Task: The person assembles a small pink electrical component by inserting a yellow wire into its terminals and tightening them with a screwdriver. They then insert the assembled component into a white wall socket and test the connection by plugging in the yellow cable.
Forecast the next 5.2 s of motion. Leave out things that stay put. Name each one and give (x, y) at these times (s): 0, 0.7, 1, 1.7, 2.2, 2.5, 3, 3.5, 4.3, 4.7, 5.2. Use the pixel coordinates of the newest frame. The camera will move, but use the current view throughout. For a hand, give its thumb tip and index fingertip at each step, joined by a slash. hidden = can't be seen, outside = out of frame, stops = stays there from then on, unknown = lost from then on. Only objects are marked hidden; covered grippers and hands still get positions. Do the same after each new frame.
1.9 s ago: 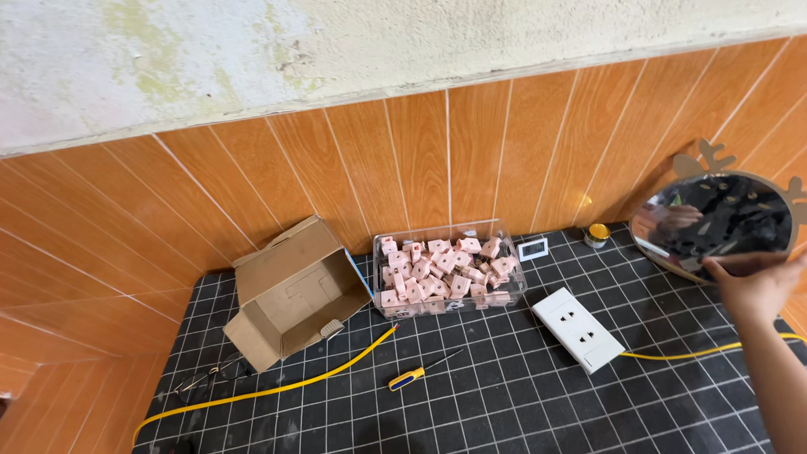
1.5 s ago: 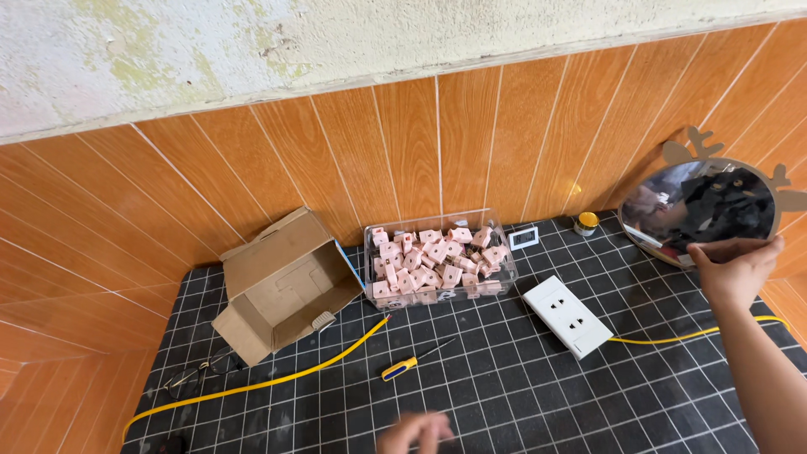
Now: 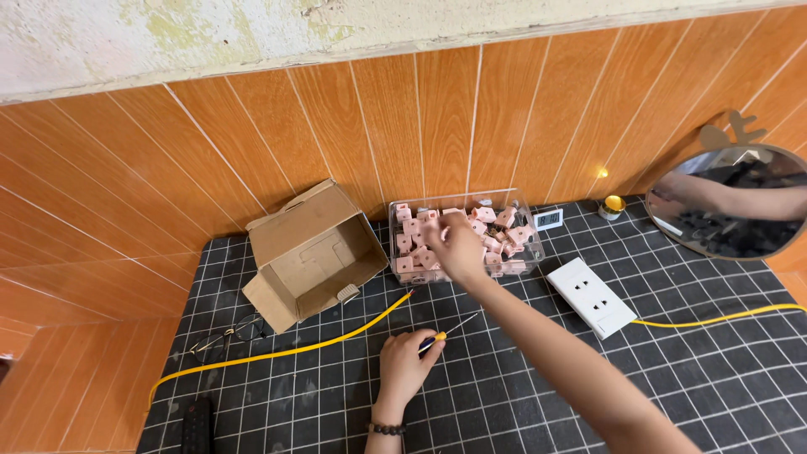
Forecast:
yellow and blue screwdriver: (440, 337) (443, 319) (460, 323) (466, 339) (403, 327) (392, 327) (419, 322) (415, 331) (438, 329) (408, 326) (469, 340)
pink plug shell half: (432, 227) (516, 313) (502, 317) (513, 312) stops
left hand: (443, 342)/(437, 336) (446, 327)/(447, 317) (467, 330)/(464, 316) (467, 349)/(467, 333) (399, 320)/(394, 320) (397, 316)/(388, 316) (425, 324)/(418, 320) (410, 325)/(411, 326) (440, 328)/(436, 323) (401, 323)/(400, 319) (471, 346)/(469, 338)
right hand: (427, 225)/(435, 230) (508, 314)/(495, 319) (508, 316)/(490, 300) (524, 315)/(502, 301) (534, 305)/(512, 294) (532, 306)/(513, 295) (532, 306)/(513, 294) (532, 306)/(513, 294) (531, 306)/(513, 296) (528, 306)/(509, 300) (530, 306)/(511, 303)

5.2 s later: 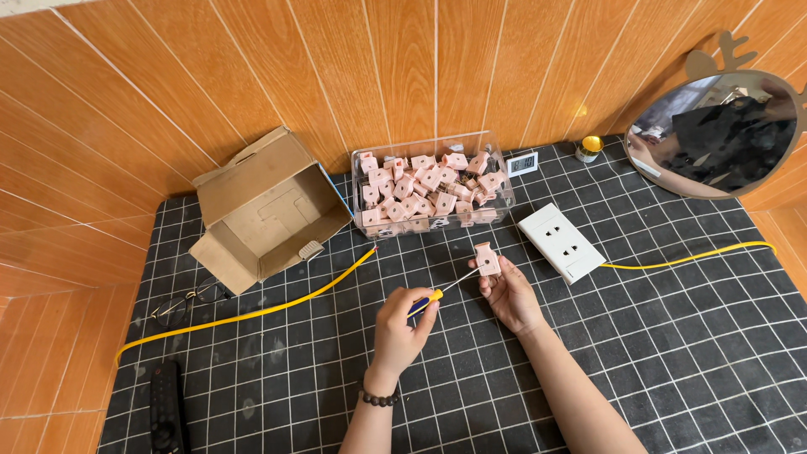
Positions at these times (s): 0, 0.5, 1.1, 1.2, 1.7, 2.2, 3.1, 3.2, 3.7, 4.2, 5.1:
left hand: (436, 301)/(434, 294) (442, 302)/(441, 297) (431, 294)/(435, 286) (421, 291)/(429, 285) (410, 287)/(421, 284) (410, 286)/(422, 293) (416, 287)/(425, 293) (424, 294)/(421, 274) (431, 304)/(426, 279) (421, 294)/(421, 279) (417, 288)/(424, 285)
right hand: (501, 256)/(482, 255) (501, 257)/(482, 254) (496, 265)/(489, 261) (493, 268)/(487, 263) (486, 272)/(483, 262) stops

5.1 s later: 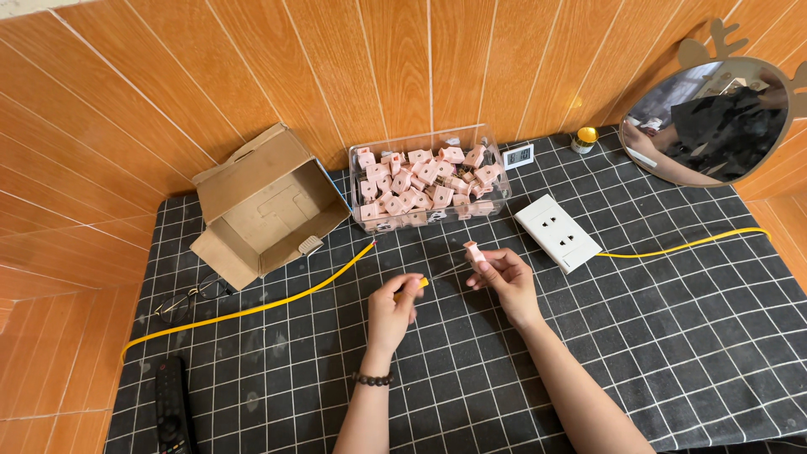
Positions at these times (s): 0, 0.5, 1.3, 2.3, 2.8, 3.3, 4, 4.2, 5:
yellow and blue screwdriver: (422, 282) (419, 283) (424, 283) (415, 278) (415, 280) (417, 280) (432, 287) stops
pink plug shell half: (477, 253) (474, 255) (480, 252) (487, 252) (513, 236) stops
pink plug shell half: (472, 255) (469, 256) (475, 253) (439, 281) stops
small metal plug prong: hidden hidden hidden (485, 286) (485, 286) (481, 280) (493, 264) (501, 264) (488, 273)
left hand: (414, 280)/(421, 277) (411, 278)/(416, 274) (426, 282)/(424, 278) (418, 277)/(415, 274) (418, 278)/(415, 275) (418, 279)/(416, 277) (432, 291)/(431, 282) (439, 296)/(440, 287) (432, 292)/(441, 288)
right hand: (480, 261)/(478, 253) (476, 263)/(475, 255) (474, 266)/(486, 239) (494, 254)/(485, 245) (505, 260)/(506, 249) (486, 283)/(487, 276) (498, 263)/(491, 257) (506, 262)/(499, 255) (493, 272)/(487, 268)

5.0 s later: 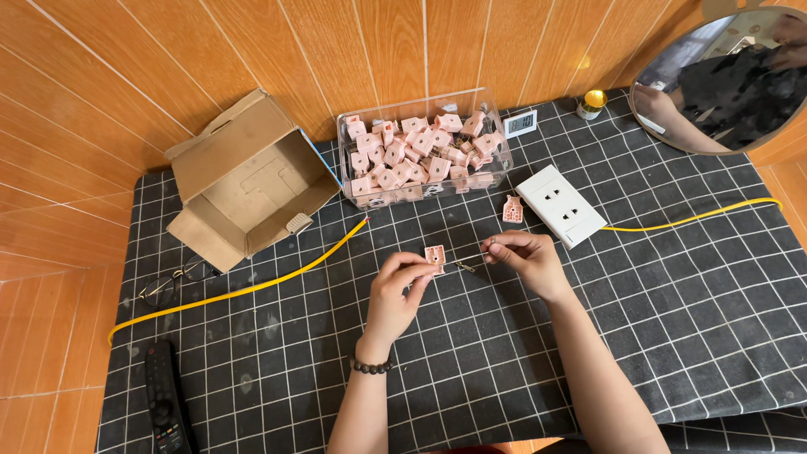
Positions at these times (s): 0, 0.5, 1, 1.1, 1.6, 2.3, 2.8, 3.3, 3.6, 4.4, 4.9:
yellow and blue screwdriver: (432, 269) (430, 266) (432, 270) (433, 268) (431, 265) (414, 262) (415, 262) (413, 262) (415, 263) (426, 267) (428, 265)
small metal plug prong: (465, 266) (465, 266) (465, 266) (465, 266) (465, 266) (465, 266) (466, 266) (473, 259) (474, 245) (490, 241) (485, 244)
left hand: (427, 271)/(437, 267) (424, 267)/(429, 261) (424, 264)/(430, 267) (438, 274)/(437, 258) (434, 270)/(435, 258) (405, 255)/(413, 256) (406, 255)/(413, 256) (405, 255)/(411, 255) (406, 255)/(413, 255) (430, 267)/(430, 262) (428, 268)/(428, 262)
right hand: (491, 248)/(486, 244) (489, 246)/(484, 243) (490, 244)/(485, 241) (491, 244)/(485, 240) (491, 243)/(486, 239) (482, 246)/(482, 238) (472, 269)/(476, 264) (473, 264)/(469, 257) (475, 252)/(470, 247) (497, 237)/(488, 228) (492, 243)/(484, 236)

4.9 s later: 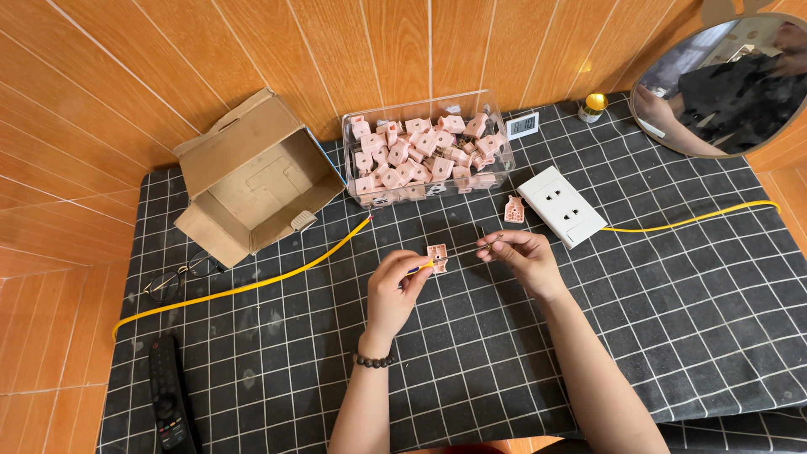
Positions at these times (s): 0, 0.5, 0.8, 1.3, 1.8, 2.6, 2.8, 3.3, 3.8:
yellow and blue screwdriver: (430, 264) (431, 268) (430, 261) (426, 266) (425, 267) (449, 272) (469, 294) (474, 302) (474, 302)
small metal plug prong: (487, 243) (487, 246) (486, 247) (485, 248) (486, 249) (520, 222) (517, 223) (516, 224) (511, 226)
left hand: (430, 266)/(430, 261) (423, 263)/(430, 261) (424, 265)/(427, 256) (418, 259)/(423, 258) (417, 258)/(422, 262) (453, 277)/(450, 268) (472, 299)/(473, 289) (462, 284)/(464, 281) (373, 256)/(362, 237)
right hand: (493, 243)/(486, 236) (490, 246)/(482, 243) (488, 246)/(480, 244) (484, 247)/(476, 246) (484, 248)/(476, 246) (521, 222)/(516, 215) (520, 223)/(514, 216) (517, 223)/(512, 214) (514, 225)/(509, 217)

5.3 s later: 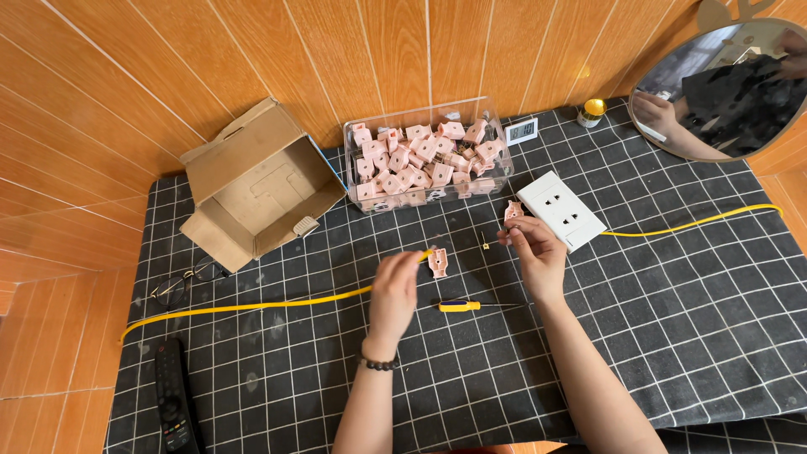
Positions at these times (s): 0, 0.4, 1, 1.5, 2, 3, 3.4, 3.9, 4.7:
yellow and blue screwdriver: (474, 305) (474, 305) (474, 305) (474, 305) (474, 305) (474, 305) (474, 305) (474, 305) (452, 281)
small metal plug prong: (503, 235) (494, 236) (484, 260) (480, 264) (480, 263) (481, 265) (483, 266) (482, 259) (502, 243)
yellow cable: (269, 304) (288, 301) (289, 303) (292, 302) (293, 302) (293, 298) (295, 288) (297, 305) (307, 296)
left hand: (413, 268)/(422, 254) (448, 278)/(459, 265) (453, 280)/(464, 270) (454, 282)/(465, 270) (455, 282)/(467, 272) (456, 287)/(468, 281) (453, 288)/(465, 281) (458, 286)/(472, 273) (449, 291)/(449, 279)
right hand: (514, 227)/(507, 223) (503, 234)/(497, 228) (487, 257)/(479, 252) (484, 264)/(477, 256) (484, 259)/(478, 256) (482, 261)/(478, 261) (484, 260)/(477, 262) (485, 251)/(479, 249) (507, 231)/(503, 228)

